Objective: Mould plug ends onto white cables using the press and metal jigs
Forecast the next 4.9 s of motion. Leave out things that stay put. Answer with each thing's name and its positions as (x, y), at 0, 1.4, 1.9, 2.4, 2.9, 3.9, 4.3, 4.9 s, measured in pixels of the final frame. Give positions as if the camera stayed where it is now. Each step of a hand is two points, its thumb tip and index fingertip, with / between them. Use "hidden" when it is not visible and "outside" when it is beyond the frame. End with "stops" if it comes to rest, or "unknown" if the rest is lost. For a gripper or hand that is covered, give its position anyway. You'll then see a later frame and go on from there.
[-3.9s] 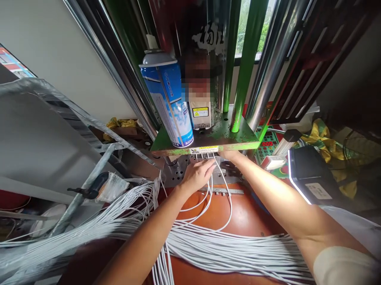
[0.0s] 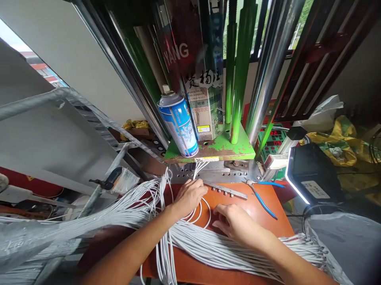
bunch of four white cables: hidden hidden (249, 250) (228, 235) (241, 229) (218, 222) (218, 224) (218, 225)
left hand: (205, 191)/(205, 196) (215, 199)/(225, 191) (231, 258)/(228, 254) (239, 239)/(240, 252) (250, 235)/(251, 250) (235, 206)/(231, 212) (235, 208)/(232, 214) (229, 199)/(225, 205)
right hand: (216, 223)/(218, 224) (224, 234)/(220, 236) (262, 261)/(275, 282) (265, 233)/(272, 252) (252, 190)/(245, 189) (242, 208)/(241, 211) (242, 208)/(242, 213) (242, 205)/(240, 207)

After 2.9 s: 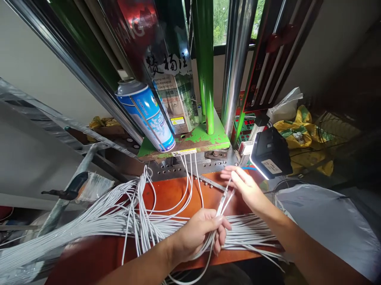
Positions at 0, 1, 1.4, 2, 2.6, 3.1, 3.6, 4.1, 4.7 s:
metal jig bar: (213, 184) (212, 184) (211, 183) (212, 182) (211, 181) (211, 182) (210, 184) (210, 187) (208, 190)
bunch of four white cables: (219, 212) (200, 210) (201, 212) (200, 213) (202, 213) (202, 214) (202, 214) (206, 217) (203, 210)
left hand: (227, 216)/(229, 228) (215, 193)/(212, 199) (216, 195)/(213, 201) (210, 187)/(207, 194) (208, 187)/(204, 193) (202, 180)/(201, 189) (202, 181)/(199, 191) (203, 194)/(201, 201) (213, 207)/(212, 209)
right hand: (228, 176)/(222, 176) (222, 193)/(221, 196) (222, 194)/(222, 198) (221, 191)/(220, 193) (222, 190)/(219, 193) (223, 191)/(220, 191) (223, 195)/(219, 197) (222, 194)/(219, 196) (218, 198)/(215, 198)

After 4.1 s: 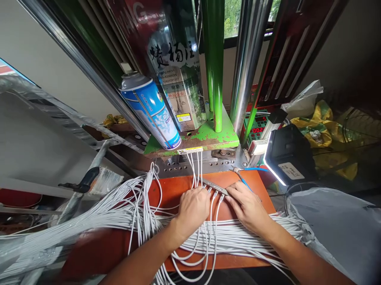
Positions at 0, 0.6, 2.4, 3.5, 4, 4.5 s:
bunch of four white cables: (196, 171) (196, 171) (184, 167) (190, 210) (188, 190) (191, 181)
bunch of four white cables: (211, 218) (208, 210) (210, 218) stops
left hand: (208, 194)/(206, 201) (219, 208)/(218, 210) (192, 145)/(195, 149) (190, 213)/(197, 227) (186, 192)/(193, 198) (188, 186)/(195, 190)
right hand: (229, 195)/(225, 197) (224, 199)/(221, 199) (200, 134)/(202, 128) (219, 172)/(218, 180) unknown

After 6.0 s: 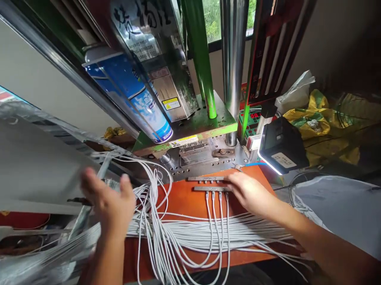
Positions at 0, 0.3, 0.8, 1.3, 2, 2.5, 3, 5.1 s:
bunch of four white cables: (218, 219) (217, 204) (198, 166) (200, 169) (201, 174) (201, 168) stops
left hand: (138, 179)/(114, 168) (235, 239)/(226, 210) (202, 168)/(202, 174) (196, 156)/(199, 150) (186, 160)/(188, 146) unknown
right hand: (228, 183)/(224, 184) (230, 190)/(226, 192) (203, 136)/(203, 140) unknown

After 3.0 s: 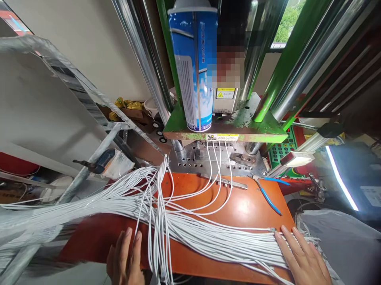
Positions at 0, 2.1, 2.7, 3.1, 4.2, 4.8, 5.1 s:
blue-handled cutting pliers: (267, 189) hidden hidden (263, 195) (216, 196) (218, 192) (218, 193)
single white cable: hidden hidden hidden (183, 194) (197, 197) (207, 202) (208, 204)

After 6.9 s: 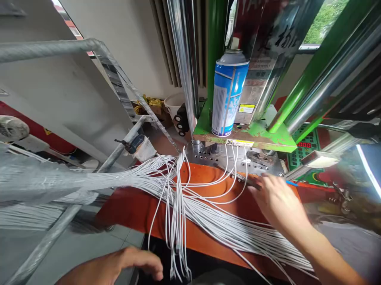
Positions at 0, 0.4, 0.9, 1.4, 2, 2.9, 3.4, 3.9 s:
bunch of four white cables: (234, 170) (231, 160) (228, 169) (225, 169) (225, 168) (225, 170) (229, 162) (230, 159)
right hand: (251, 184)/(257, 180) (226, 185)/(225, 167) (243, 175)/(236, 174) (244, 174)/(237, 174) (246, 172)/(239, 176) (250, 169)/(245, 162) unknown

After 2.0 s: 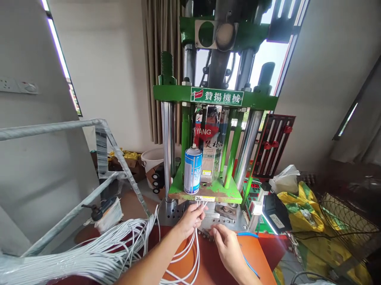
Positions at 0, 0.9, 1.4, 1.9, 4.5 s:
bunch of four white cables: (196, 226) (196, 229) (200, 219) (200, 216) (211, 254)
left hand: (206, 205)/(207, 210) (207, 206)/(208, 210) (208, 205)/(209, 209) (207, 197)/(207, 203) (212, 253)/(212, 268)
right hand: (213, 228)/(210, 235) (217, 224)/(214, 217) unknown

